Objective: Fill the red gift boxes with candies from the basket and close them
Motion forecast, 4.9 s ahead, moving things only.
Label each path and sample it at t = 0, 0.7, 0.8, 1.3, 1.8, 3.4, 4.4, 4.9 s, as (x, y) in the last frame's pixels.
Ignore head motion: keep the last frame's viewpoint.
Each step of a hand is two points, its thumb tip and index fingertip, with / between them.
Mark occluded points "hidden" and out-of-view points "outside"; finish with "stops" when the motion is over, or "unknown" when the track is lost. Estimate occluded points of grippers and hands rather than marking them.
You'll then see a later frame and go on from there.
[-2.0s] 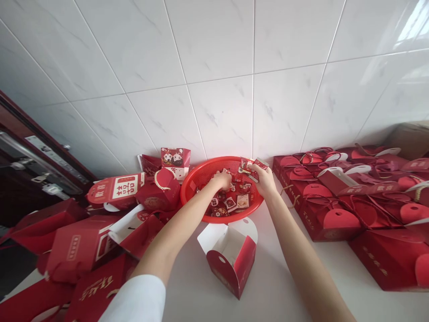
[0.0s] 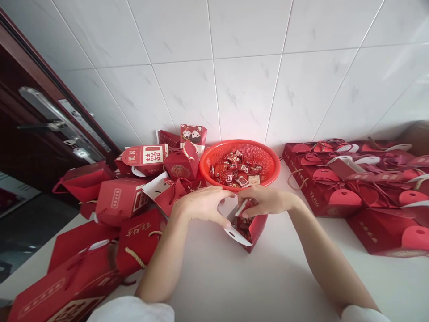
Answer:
red gift box with rounded flaps: (247, 224) (246, 227) (247, 227) (251, 234) (251, 234) (267, 219) (408, 251) outside
handful of red wrapped candies: (244, 218) (245, 228) (245, 228) hidden hidden hidden hidden hidden
left hand: (230, 229)/(234, 197) (231, 226)/(235, 197) (232, 226)/(238, 198) (254, 248)/(256, 220) (248, 234)/(237, 219) (262, 252)/(269, 216) (256, 235)/(257, 209) (252, 232)/(254, 208)

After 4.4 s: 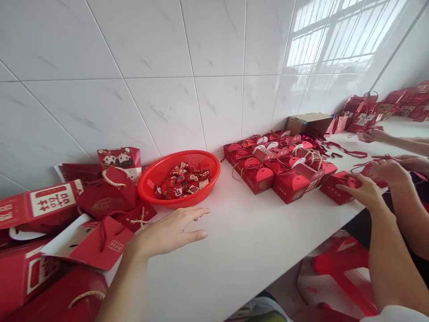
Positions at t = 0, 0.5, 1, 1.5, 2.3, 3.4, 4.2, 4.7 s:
red gift box with rounded flaps: (300, 194) (335, 186) (314, 190) hidden hidden hidden hidden hidden
red gift box with dark cord handles: (94, 241) (94, 241) (94, 241) (93, 248) (197, 244) (212, 231) (202, 227) (202, 227)
left hand: (207, 232)/(208, 210) (203, 232)/(205, 211) (200, 223)/(204, 206) (103, 216)/(105, 217) (199, 221)/(201, 227) (193, 256)/(192, 217) (177, 197)/(173, 199) (182, 172)/(182, 170)

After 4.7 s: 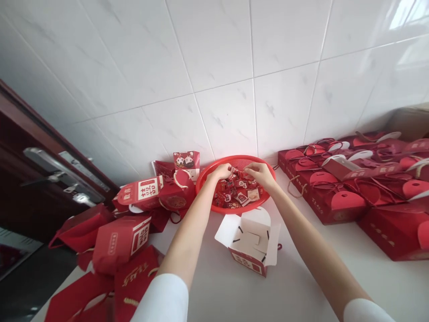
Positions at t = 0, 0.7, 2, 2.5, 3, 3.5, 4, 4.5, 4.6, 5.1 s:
handful of red wrapped candies: hidden (251, 174) (252, 170) (253, 168) (257, 166) (254, 166) stops
left hand: (232, 175)/(233, 173) (238, 186)/(238, 178) (246, 175)/(246, 173) (242, 169)/(242, 171) (247, 193)/(248, 190) (247, 160)/(247, 155) (236, 175)/(234, 177) (230, 175)/(228, 174) (230, 177)/(227, 176) (233, 184)/(230, 180)
right hand: (244, 169)/(245, 171) (246, 168)/(247, 170) (249, 168)/(249, 165) (248, 167)/(254, 165) (254, 163)/(256, 164) (251, 161)/(251, 162) stops

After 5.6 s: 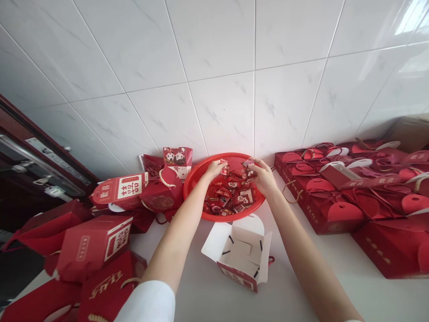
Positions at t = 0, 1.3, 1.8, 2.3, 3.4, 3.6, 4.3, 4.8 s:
left hand: (227, 164)/(223, 169) (238, 168)/(237, 168) (242, 163)/(245, 150) (232, 191)/(227, 187) (233, 213)/(238, 196) (236, 205)/(237, 196) (244, 209)/(246, 210) (236, 199)/(229, 196)

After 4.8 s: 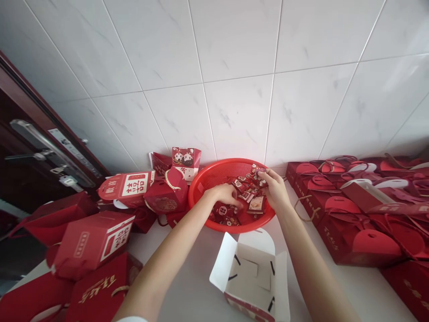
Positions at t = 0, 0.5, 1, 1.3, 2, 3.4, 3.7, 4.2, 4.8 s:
red gift box with dark cord handles: (252, 281) (252, 281) (252, 281) (252, 281) (252, 281) (252, 294) (253, 294) (251, 302) (258, 316)
handful of red wrapped candies: (258, 176) (259, 177) (258, 177) (258, 178) (263, 173) (249, 291) (250, 303) (250, 303) hidden
left hand: (243, 208)/(235, 204) (231, 217)/(235, 208) (245, 187)/(243, 179) (235, 190)/(234, 191) (232, 202)/(233, 206) outside/(236, 250) outside/(238, 256) outside/(238, 260) outside/(275, 280)
right hand: (257, 172)/(260, 174) (257, 172)/(260, 174) (258, 171)/(260, 174) (258, 172)/(259, 173) (266, 170)/(270, 174) (253, 273)/(251, 289) (251, 262)/(243, 277) (265, 253)/(250, 245) (271, 292)/(263, 273)

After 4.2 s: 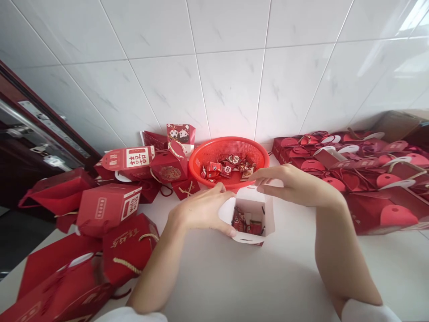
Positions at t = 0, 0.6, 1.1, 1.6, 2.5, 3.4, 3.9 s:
red gift box with dark cord handles: (249, 221) (253, 228) (253, 228) (248, 224) (250, 224) (260, 220) (268, 215)
left hand: (240, 236)/(237, 205) (249, 249)/(264, 209) (253, 233)/(257, 205) (242, 224)/(243, 205) (246, 223)/(243, 213) (249, 210)/(252, 193) (279, 214)/(275, 176)
right hand: (258, 188)/(247, 187) (262, 213)/(256, 206) (261, 212)/(255, 211) (268, 204)/(262, 208) (288, 200)/(290, 208) (265, 211)/(259, 209) (258, 199)/(270, 208)

